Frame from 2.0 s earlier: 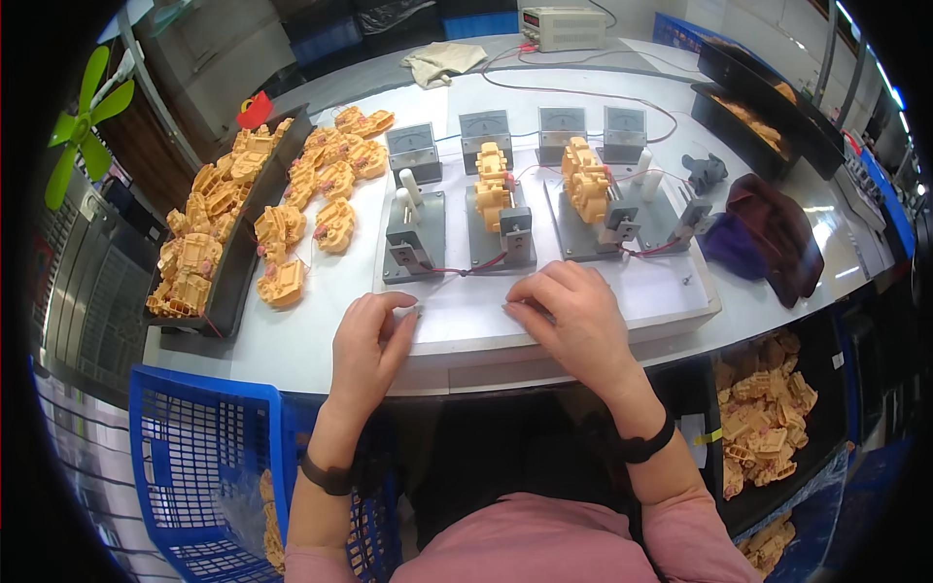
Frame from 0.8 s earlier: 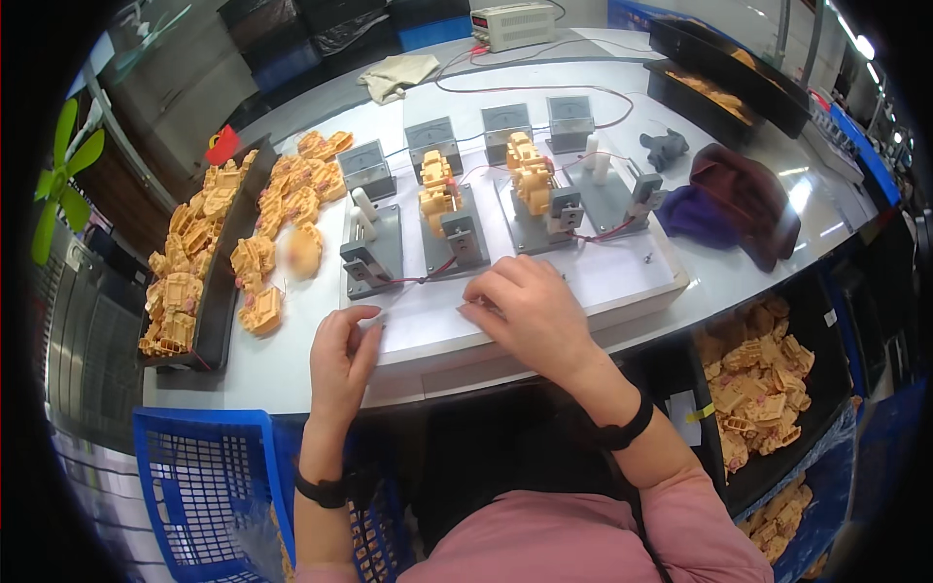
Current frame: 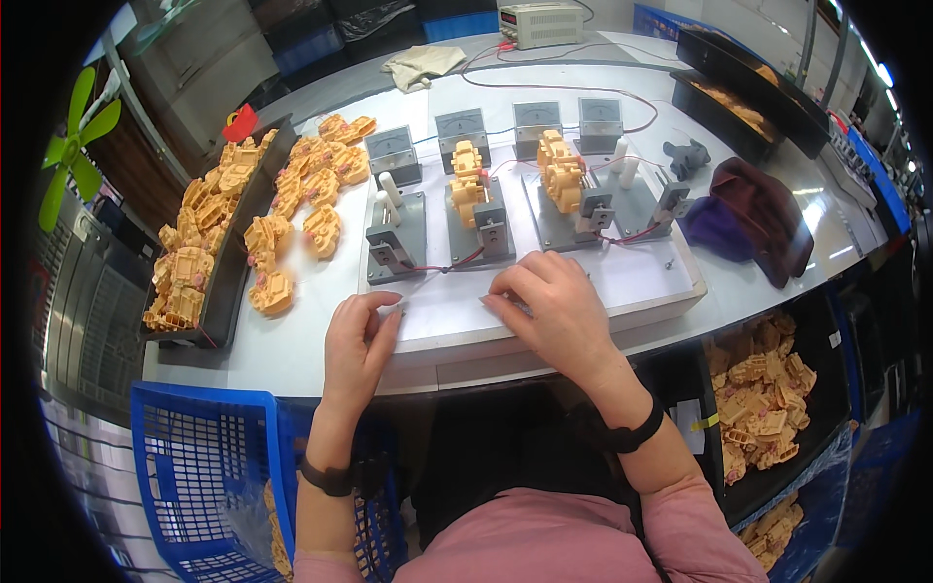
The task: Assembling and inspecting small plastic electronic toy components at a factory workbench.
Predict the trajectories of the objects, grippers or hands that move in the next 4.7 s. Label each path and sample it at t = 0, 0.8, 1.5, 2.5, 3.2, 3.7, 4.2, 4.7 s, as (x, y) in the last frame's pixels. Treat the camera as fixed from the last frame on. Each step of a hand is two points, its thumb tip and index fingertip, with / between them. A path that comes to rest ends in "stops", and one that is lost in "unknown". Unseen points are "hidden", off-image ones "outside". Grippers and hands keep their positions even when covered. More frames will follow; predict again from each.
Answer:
yellow plastic toy gearbox: (468, 184) (468, 184) (473, 181) (793, 516) hidden hidden hidden hidden
left hand: (391, 319)/(391, 303) (399, 319)/(395, 304) (484, 185)/(471, 157) (440, 317)/(457, 286) (477, 326)/(479, 311) stops
right hand: (493, 299)/(506, 296) (494, 296)/(506, 286) (468, 270)/(475, 241) (826, 506)/(821, 504) (590, 283)/(596, 274) stops

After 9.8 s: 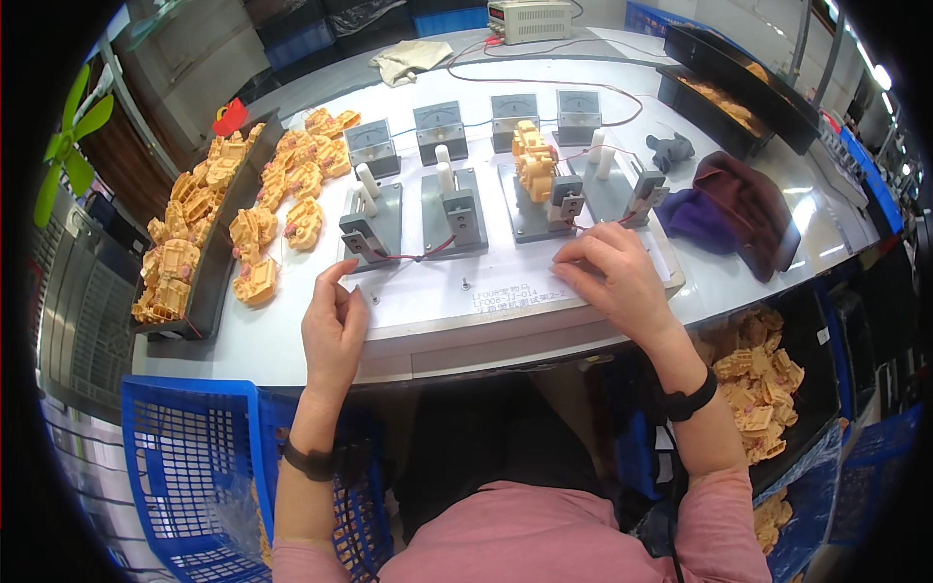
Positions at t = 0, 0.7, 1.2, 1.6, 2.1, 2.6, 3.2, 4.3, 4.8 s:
yellow plastic toy gearbox: (534, 160) (534, 160) (534, 160) (418, 155) (312, 163) (321, 221) stops
right hand: (559, 271)/(568, 262) (574, 268)/(578, 262) (597, 227)/(605, 203) (577, 228)/(587, 211) (569, 239)/(581, 209) (563, 208)/(573, 175) outside (713, 133)/(704, 66) unknown

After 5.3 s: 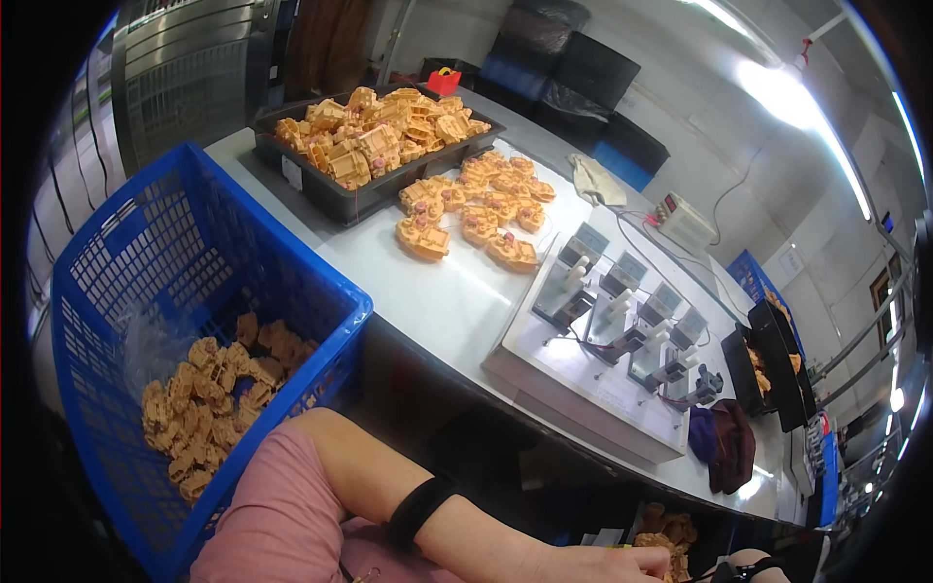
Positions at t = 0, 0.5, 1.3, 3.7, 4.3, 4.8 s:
yellow plastic toy gearbox: hidden hidden hidden (521, 264) (526, 242) (587, 246)
left hand: outside outside (386, 299)/(399, 286) (487, 240)/(502, 251) (500, 221)/(511, 229) (575, 248)/(569, 211)

